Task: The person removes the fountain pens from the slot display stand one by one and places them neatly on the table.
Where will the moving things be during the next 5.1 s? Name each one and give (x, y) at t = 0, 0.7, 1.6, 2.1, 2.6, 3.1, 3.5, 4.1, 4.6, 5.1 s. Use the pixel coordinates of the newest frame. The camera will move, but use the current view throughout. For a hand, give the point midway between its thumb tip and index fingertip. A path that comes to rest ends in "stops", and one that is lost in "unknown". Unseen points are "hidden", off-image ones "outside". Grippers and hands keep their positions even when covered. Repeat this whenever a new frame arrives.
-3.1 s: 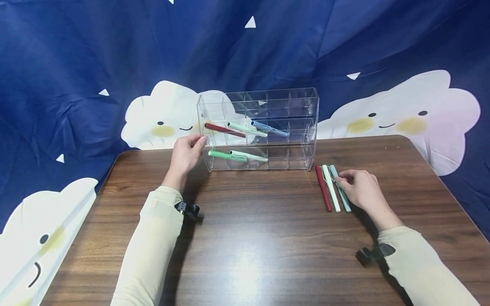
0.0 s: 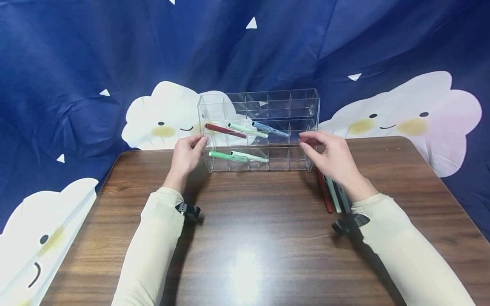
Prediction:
blue fountain pen: (271, 129) (271, 129) (271, 129) (270, 129) (270, 129) (276, 123) (279, 118) (289, 107) (301, 109) (316, 120)
right hand: (307, 141) (295, 132) (278, 125) (271, 127) (273, 127) (278, 121) (283, 114) (295, 103) (305, 103) (320, 112)

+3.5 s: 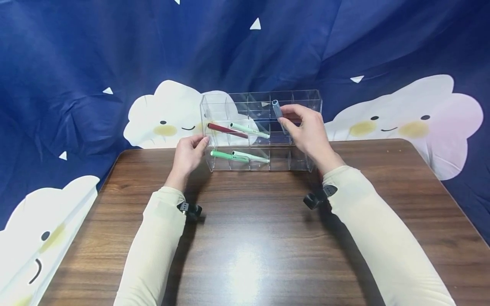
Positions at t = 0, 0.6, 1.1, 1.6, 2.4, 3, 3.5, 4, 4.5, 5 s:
blue fountain pen: (281, 118) (292, 107) (303, 109) (319, 121) (333, 148) (345, 167) (348, 178) (350, 186) (348, 188) (347, 188)
right hand: (286, 114) (297, 103) (307, 104) (323, 113) (336, 138) (348, 155) (352, 167) (352, 175) stops

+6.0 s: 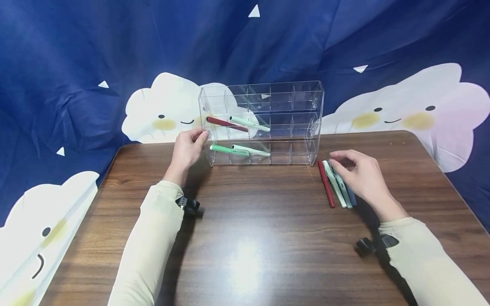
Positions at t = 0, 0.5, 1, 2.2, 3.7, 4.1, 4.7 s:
right hand: (337, 158) (324, 152) (310, 148) (275, 144) (251, 149) (252, 149) (256, 144)

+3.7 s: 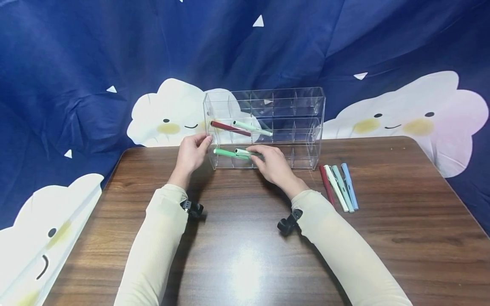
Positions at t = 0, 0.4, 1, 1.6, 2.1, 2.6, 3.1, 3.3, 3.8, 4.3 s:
pale mint fountain pen: (253, 155) (254, 154) (258, 151) (264, 146) (272, 143) (284, 142) (294, 144) (299, 145) (313, 152) (325, 158)
right hand: (254, 153) (254, 152) (259, 148) (264, 142) (274, 139) (287, 138) (297, 137) (303, 138) (317, 144) (328, 147)

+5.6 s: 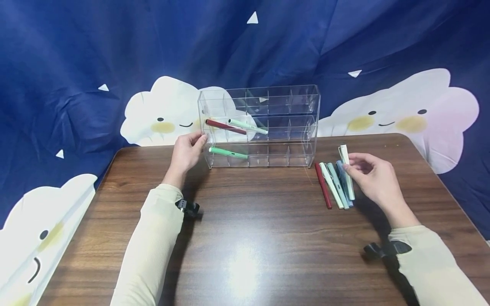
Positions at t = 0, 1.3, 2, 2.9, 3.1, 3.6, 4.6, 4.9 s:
pale mint fountain pen: (348, 173) (353, 183) stops
right hand: (351, 161) (355, 171) (358, 167) (350, 153) (345, 152) (332, 145) (310, 131) (300, 127)

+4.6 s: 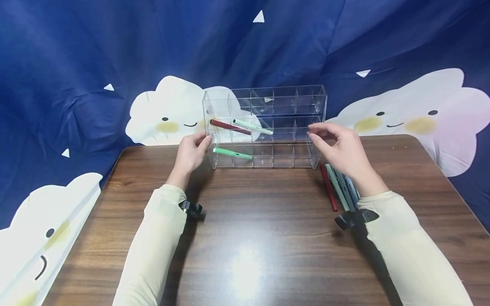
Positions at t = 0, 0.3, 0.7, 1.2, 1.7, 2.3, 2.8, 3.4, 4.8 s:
pale mint fountain pen: (253, 127) (253, 127) (253, 127) (253, 127) (253, 127) (252, 127) (254, 126) (258, 121) (277, 115)
right hand: (316, 132) (306, 128) (288, 124) (269, 124) (258, 123) (250, 126) (253, 125) (258, 120) (278, 114)

